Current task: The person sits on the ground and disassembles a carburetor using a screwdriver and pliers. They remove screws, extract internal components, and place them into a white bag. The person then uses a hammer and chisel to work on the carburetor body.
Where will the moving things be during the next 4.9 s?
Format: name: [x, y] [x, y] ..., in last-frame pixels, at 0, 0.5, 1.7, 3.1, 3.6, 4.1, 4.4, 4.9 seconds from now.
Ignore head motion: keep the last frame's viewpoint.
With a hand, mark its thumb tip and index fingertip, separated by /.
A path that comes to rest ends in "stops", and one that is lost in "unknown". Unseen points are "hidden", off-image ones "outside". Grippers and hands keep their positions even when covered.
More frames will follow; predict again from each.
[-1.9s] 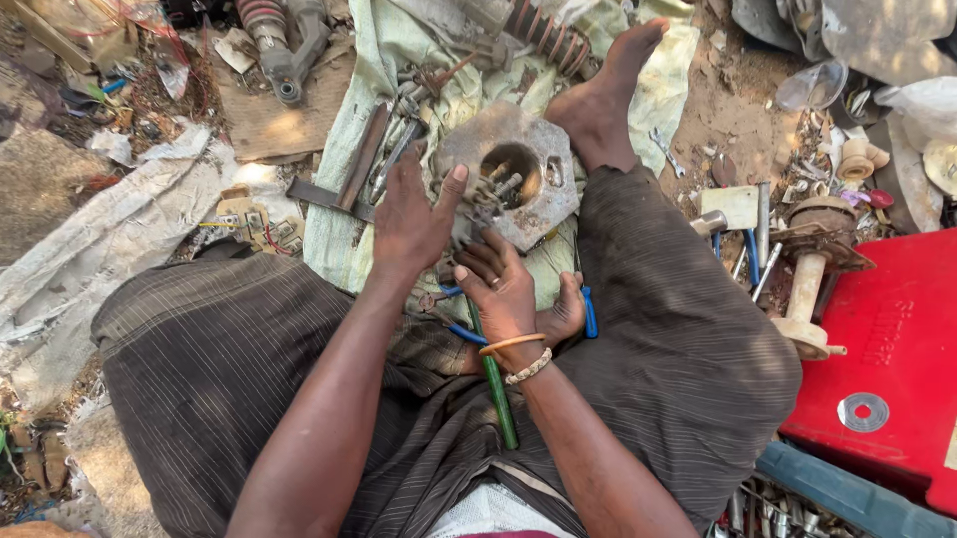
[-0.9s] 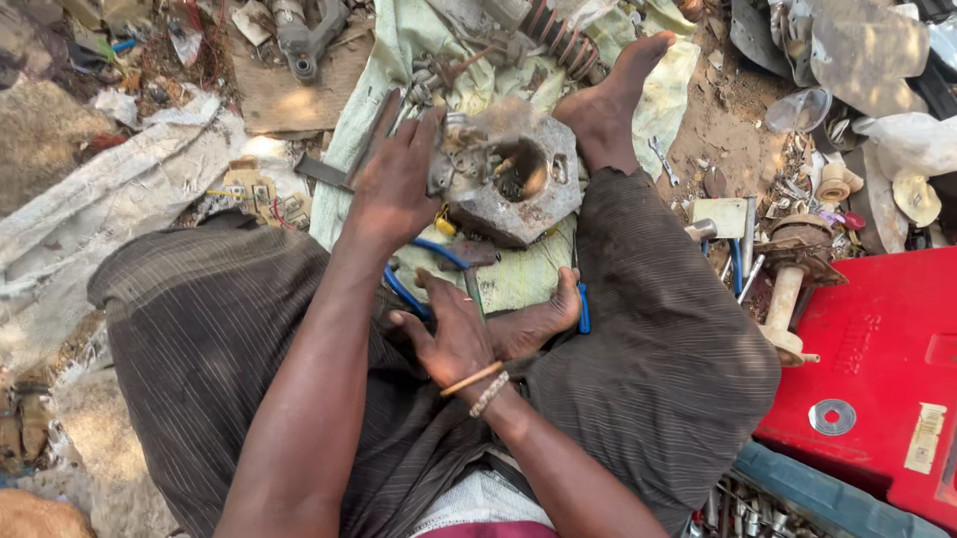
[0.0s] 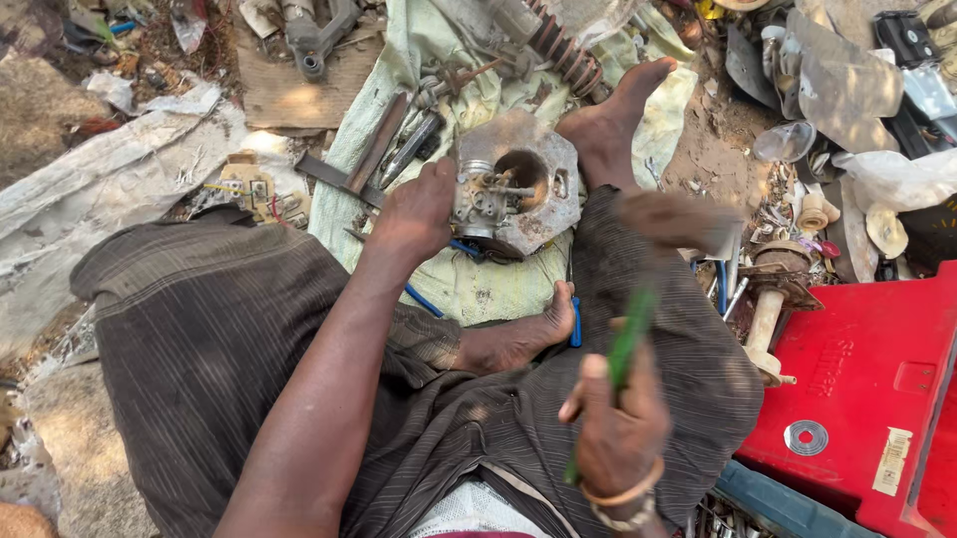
grey metal carburetor: [480, 197] [469, 202] [499, 233] [545, 276] [542, 269] [510, 179] [504, 194] [504, 185]
green-handled hammer: [636, 326] [570, 290] [485, 373] stops
left hand: [431, 213]/[442, 183] [431, 217]/[432, 172] [479, 266]/[491, 200] [549, 318]/[563, 215] [574, 299]/[551, 207] [525, 213]/[540, 149] [529, 231]/[538, 162] [535, 191]/[534, 151]
right hand: [597, 363]/[612, 324] [556, 310]/[556, 282] [524, 318]/[596, 238] [608, 267]/[550, 245] [607, 268]/[551, 246] [555, 265]/[539, 258] [473, 368]/[494, 357] [564, 302]/[575, 294]

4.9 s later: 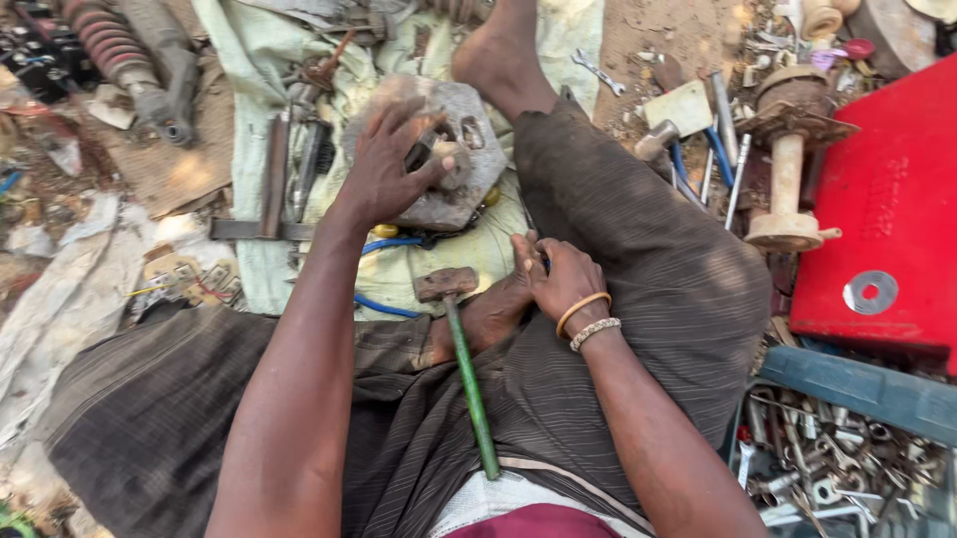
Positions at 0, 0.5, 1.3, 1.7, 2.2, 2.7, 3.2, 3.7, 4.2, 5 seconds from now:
grey metal carburetor: [435, 161] [432, 151] [432, 151] [429, 166] [443, 162] [451, 157] [460, 160] [468, 157] stops
green-handled screwdriver: hidden hidden [737, 215] [804, 248] [506, 235] [497, 235] [504, 226] [504, 225] [496, 218] [504, 222]
left hand: [445, 165]/[429, 122] [112, 191]/[105, 190] [333, 169]/[309, 156] [469, 201]/[432, 127] [473, 180]/[437, 139] [474, 171]/[437, 134] [480, 169]/[441, 135] [488, 184]/[453, 133] [475, 195]/[454, 132] [484, 194]/[468, 126]
right hand: [528, 264]/[540, 248] [499, 267]/[506, 245] [675, 268]/[699, 246] [785, 278]/[766, 289] [515, 258]/[524, 229] [513, 261]/[522, 231] [525, 247]/[529, 217] [538, 229]/[536, 218] [519, 239]/[524, 209] [527, 229]/[530, 199]

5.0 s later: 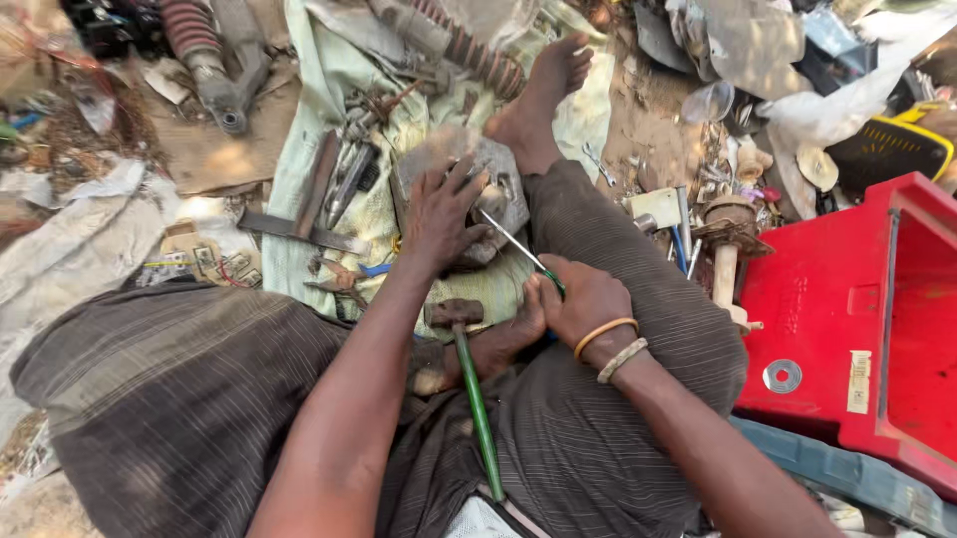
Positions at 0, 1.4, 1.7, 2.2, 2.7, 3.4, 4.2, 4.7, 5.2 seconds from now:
green-handled hammer: [471, 387] [471, 387] [461, 382] [483, 375] [543, 392] [571, 323] [573, 258] [572, 305] [492, 348]
green-handled screwdriver: [534, 260] [509, 357] stops
rusty steel chisel: [317, 185] [411, 129] [444, 186] [452, 216] [463, 163] [484, 151] [486, 165] [482, 151] [378, 122]
left hand: [487, 231]/[487, 169] [412, 184]/[401, 163] [438, 193]/[445, 178] [453, 236]/[445, 222] [465, 107]/[478, 133] [523, 93]/[513, 91] [534, 114]/[525, 108] [533, 127]/[521, 124] [409, 114]/[405, 111]
right hand: [538, 270]/[543, 244] [483, 398]/[488, 386] [452, 436]/[466, 360] [454, 346]/[452, 341] [534, 410]/[511, 380] [570, 307]/[553, 304] [549, 260]/[548, 245] [558, 308]/[556, 293] [459, 337]/[485, 352]

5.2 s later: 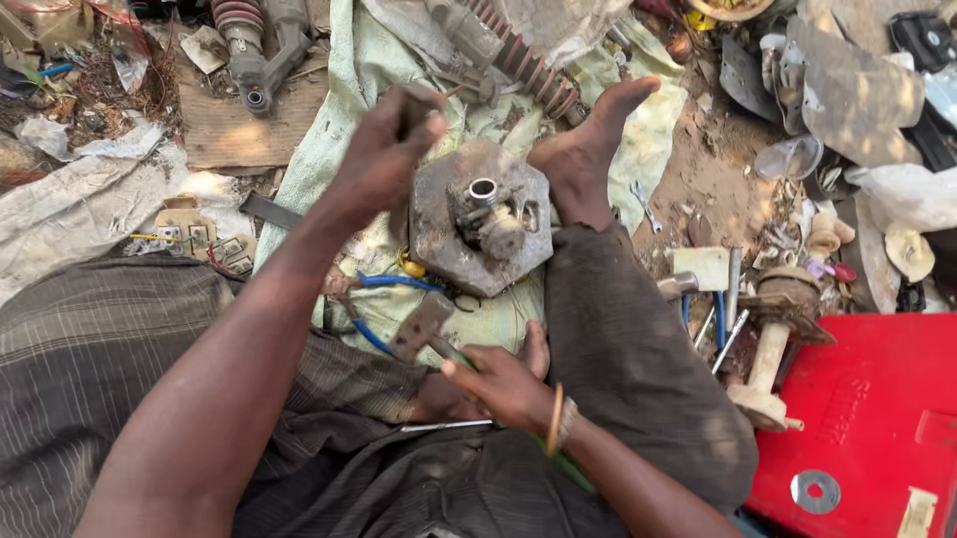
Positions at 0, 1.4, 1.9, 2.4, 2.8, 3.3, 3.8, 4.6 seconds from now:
grey metal carburetor: [490, 221] [482, 211] [495, 211] [497, 210] [497, 208] [505, 207] [499, 207] [509, 200]
green-handled hammer: [478, 377] [445, 334] stops
green-handled screwdriver: [481, 423] [516, 312] [515, 311] [516, 315] [523, 299] [522, 296] [514, 307] [516, 293]
rusty steel chisel: [407, 127] [291, 157] stops
left hand: [440, 124]/[438, 120] [506, 245]/[499, 175] [510, 245]/[502, 177] [509, 246]/[502, 178] [492, 245]/[508, 203] [494, 241]/[512, 200] stops
right hand: [446, 358]/[470, 379] [520, 343]/[536, 315] [512, 330]/[527, 307] [527, 329]/[528, 302] [552, 308]/[530, 297] [539, 302]/[547, 285] [546, 321]/[524, 307] [523, 327]/[538, 305]

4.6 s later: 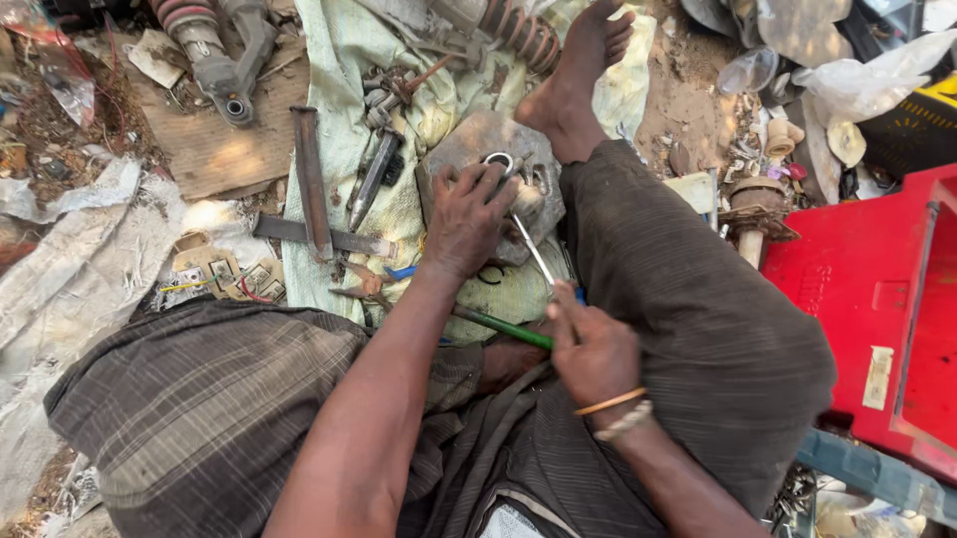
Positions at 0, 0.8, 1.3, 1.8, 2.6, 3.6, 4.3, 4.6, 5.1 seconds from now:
grey metal carburetor: [511, 185] [492, 186] [492, 186] [492, 186] [489, 193] [512, 199] stops
green-handled hammer: [487, 320] [487, 320] [487, 320] [487, 320] [487, 320] [487, 320] [479, 358] [569, 369] [734, 349]
green-handled screwdriver: [553, 284] [552, 291] [557, 285] [561, 281] [506, 320] [516, 317] stops
rusty steel chisel: [311, 182] [311, 182] [311, 182] [311, 182] [311, 182] [229, 176] [443, 192] [535, 108] [520, 120]
left hand: [504, 224]/[510, 184] [525, 235]/[534, 243] [522, 227]/[534, 228] [520, 238]/[534, 237] [469, 230]/[494, 158] [253, 194]/[187, 195] [442, 167]/[431, 158] [514, 54]/[495, 66] [517, 73]/[494, 76]
right hand: [560, 312]/[566, 286] [568, 297]/[548, 290] [569, 288]/[562, 287] [550, 304]/[554, 284] [520, 348]/[512, 324] [501, 353]/[508, 324] [479, 377]/[477, 352] [564, 400]/[547, 376] [699, 304]/[665, 303]

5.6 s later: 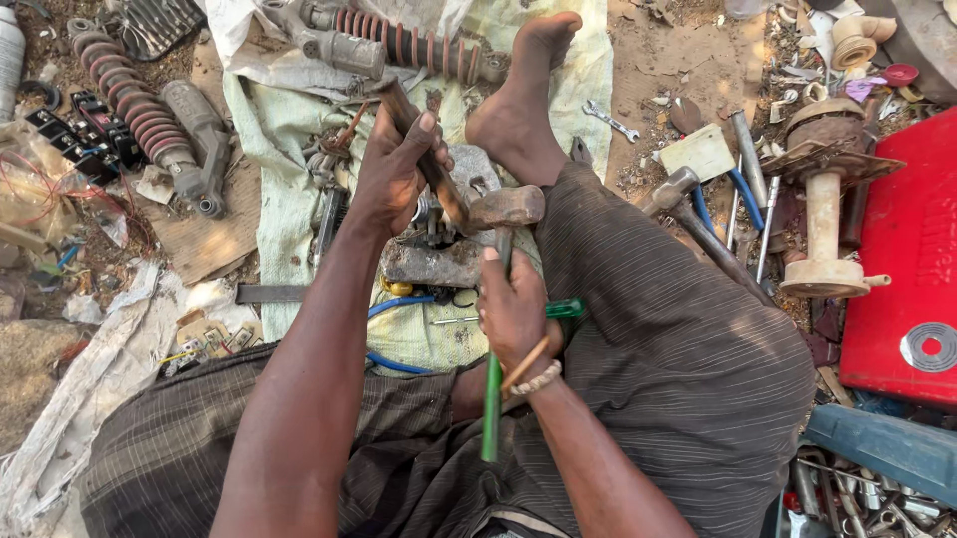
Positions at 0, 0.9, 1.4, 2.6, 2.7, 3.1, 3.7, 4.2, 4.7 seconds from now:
green-handled hammer: [499, 306] [551, 311] [499, 306] [470, 385] stops
green-handled screwdriver: [514, 314] [514, 314] [514, 314] [514, 314] [529, 320] [586, 284] [567, 260] [558, 242] [568, 253]
rusty steel chisel: [423, 154] [431, 162] [421, 154] [306, 259] [287, 282] stops
left hand: [430, 114]/[421, 107] [413, 93]/[412, 126] [434, 99]/[421, 123] [316, 213]/[278, 201] [414, 221]/[383, 183] [494, 243]/[479, 184] [493, 230]/[476, 184] [490, 243]/[476, 182] [471, 241]/[480, 194]
right hand: [491, 253]/[481, 265] [555, 271]/[538, 293] [504, 265]/[493, 287] [496, 336]/[494, 310] [548, 326]/[544, 300] [603, 302]/[604, 283] [582, 282]/[595, 262] [573, 267]/[572, 228] [575, 260]/[574, 244]

